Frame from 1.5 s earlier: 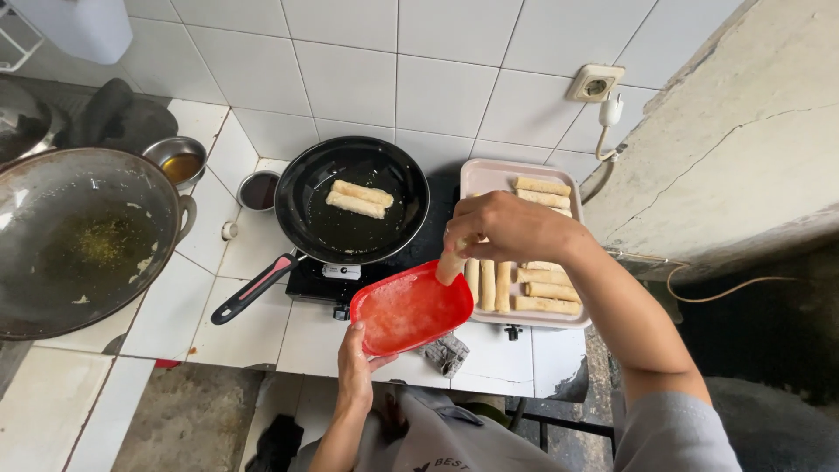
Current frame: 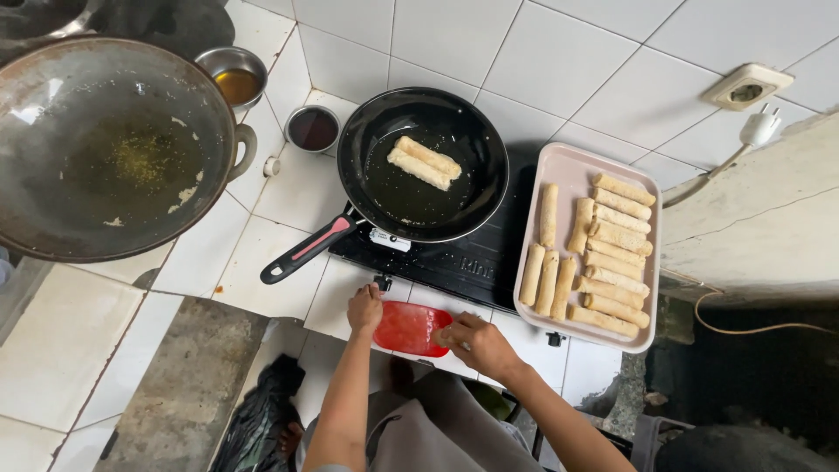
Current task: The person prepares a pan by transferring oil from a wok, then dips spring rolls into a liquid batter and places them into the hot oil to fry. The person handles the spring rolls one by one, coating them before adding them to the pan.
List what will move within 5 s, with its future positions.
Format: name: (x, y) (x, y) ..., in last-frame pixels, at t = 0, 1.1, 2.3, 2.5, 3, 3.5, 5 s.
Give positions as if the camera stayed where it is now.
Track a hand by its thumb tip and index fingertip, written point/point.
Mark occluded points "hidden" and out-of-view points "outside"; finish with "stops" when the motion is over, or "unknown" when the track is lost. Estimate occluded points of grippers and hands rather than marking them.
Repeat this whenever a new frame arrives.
red plastic container: (412, 329) (409, 324) (381, 342) (364, 349) (346, 357) (341, 353) (320, 344)
spring roll: (442, 337) (436, 331) (400, 368) hidden hidden hidden (305, 351)
left hand: (376, 284)/(373, 292) (382, 320)/(368, 319) (346, 328)/(362, 309) (319, 339)/(340, 317) (300, 353)/(316, 325) (320, 349)/(327, 324) (284, 327)/(292, 309)
right hand: (448, 344)/(443, 340) (441, 334)/(438, 330) (403, 375)/(404, 370) (394, 407)/(386, 418) (331, 410)/(343, 407) (326, 398)/(328, 399) (316, 356)/(315, 355)

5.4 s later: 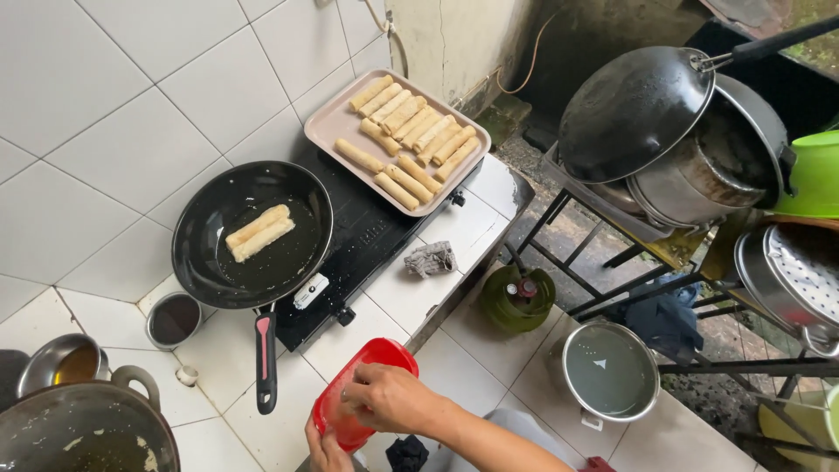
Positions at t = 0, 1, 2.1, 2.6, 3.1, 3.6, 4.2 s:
red plastic container: (362, 393) (380, 378) (379, 332) (381, 312) (387, 304) (386, 312) (386, 324)
spring roll: (346, 404) (364, 390) (348, 328) (357, 302) (358, 296) (370, 319) (388, 318)
left hand: (326, 429)/(322, 414) (346, 415)/(339, 393) (336, 346)/(342, 326) (343, 330)/(344, 311) (342, 326)/(341, 302) (349, 340)/(344, 317) (351, 358)/(341, 340)
right hand: (355, 405)/(349, 404) (383, 375)/(379, 380) (372, 324)/(370, 327) (373, 296)/(369, 292) (375, 288)/(372, 284) (376, 306)/(365, 309) (385, 312)/(372, 311)

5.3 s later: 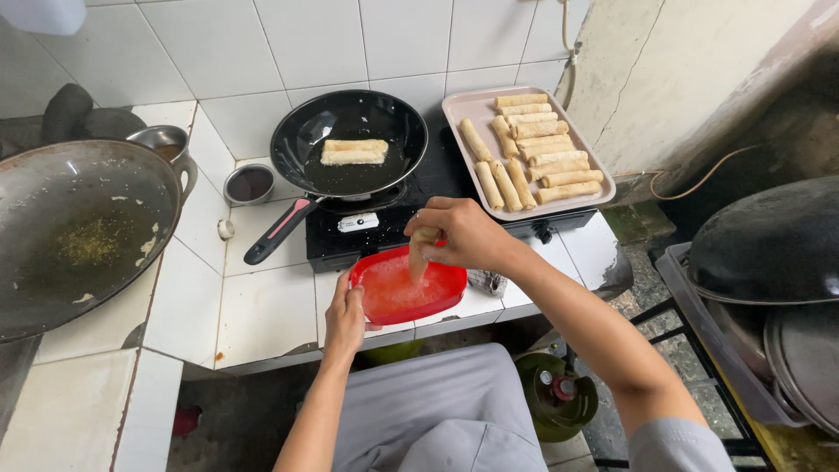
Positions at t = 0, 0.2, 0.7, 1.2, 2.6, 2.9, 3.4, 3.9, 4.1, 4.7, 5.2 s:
red plastic container: (408, 285) (406, 283) (404, 285) (407, 285) (423, 296) (419, 294) (412, 287) (401, 280) (399, 278) (395, 278) (394, 273)
spring roll: (421, 250) (420, 255) (424, 260) (426, 261) (436, 282) (436, 280) (439, 251) (445, 237) (443, 232) (426, 234) (422, 230)
left hand: (357, 284)/(360, 267) (356, 283)/(359, 266) (354, 286)/(360, 267) (356, 282)/(363, 268) (369, 284)/(376, 269) (368, 283)/(375, 268) (357, 282)/(366, 269) (348, 279)/(355, 265) (347, 277)/(352, 263) stops
right hand: (419, 246)/(410, 233) (417, 245)/(407, 233) (423, 253)/(409, 244) (432, 254)/(416, 252) (447, 275)/(427, 270) (447, 276)/(428, 269) (449, 243)/(434, 238) (458, 229)/(443, 221) (453, 228)/(438, 220) (437, 226)/(425, 215) (428, 224)/(417, 211)

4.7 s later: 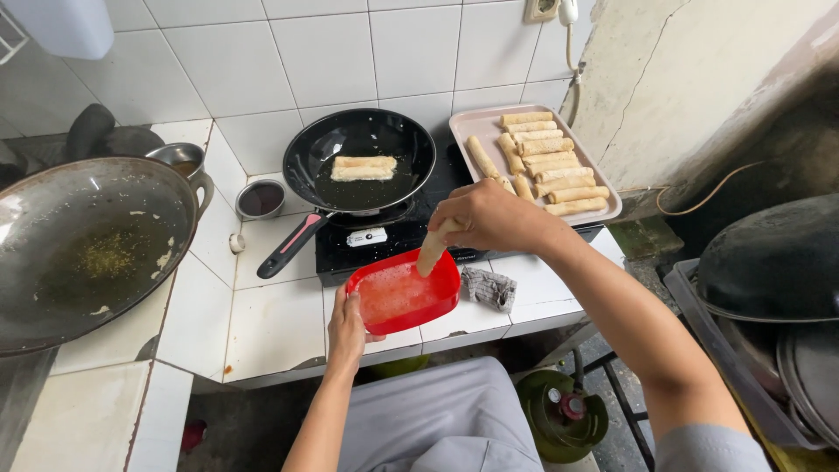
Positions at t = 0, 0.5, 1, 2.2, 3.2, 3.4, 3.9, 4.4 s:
red plastic container: (402, 291) (401, 286) (401, 285) (393, 246) (393, 268) (393, 267) (397, 267) (420, 277)
spring roll: (434, 248) (429, 244) (428, 243) (383, 165) (366, 196) (362, 197) (354, 193) (354, 193)
left hand: (354, 289)/(357, 277) (354, 284)/(357, 272) (355, 282)/(358, 271) (346, 241)/(351, 235) (347, 261)/(356, 254) (347, 263)/(357, 255) (349, 262)/(355, 255) (372, 270)/(379, 261)
right hand: (444, 241)/(432, 230) (436, 238)/(425, 225) (436, 236)/(425, 224) (395, 153)/(391, 143) (390, 184)/(393, 186) (386, 188)/(391, 192) (369, 202)/(368, 202) (420, 282)/(408, 271)

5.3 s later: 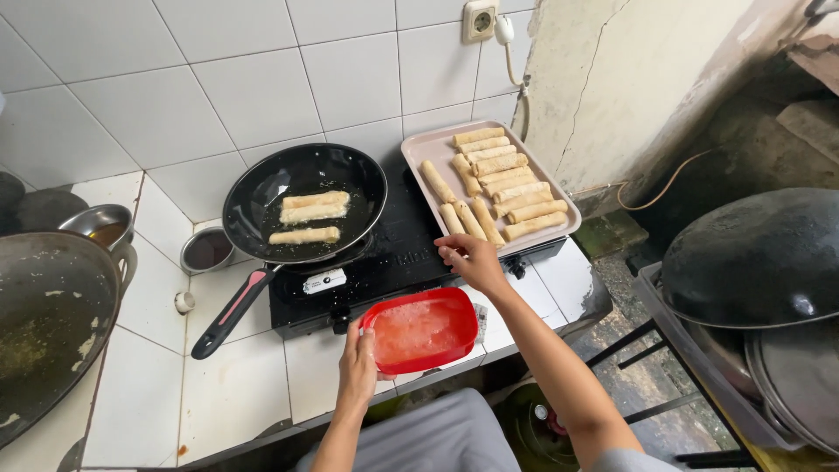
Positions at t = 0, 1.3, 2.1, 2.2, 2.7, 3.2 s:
red plastic container: (419, 330) (407, 338) (399, 393) (398, 394) (401, 391) (403, 388)
spring roll: (454, 223) (404, 302) (380, 381) (378, 385) (392, 393) (397, 391)
left hand: (365, 328)/(373, 316) (356, 337)/(360, 322) (342, 398)/(347, 375) (342, 396)/(346, 375) (350, 390)/(355, 368) (348, 389)/(353, 366)
right hand: (444, 248)/(436, 245) (421, 295)/(406, 287) (408, 390)/(398, 367) (410, 379)/(393, 363) (411, 395)/(402, 373) (413, 396)/(414, 372)

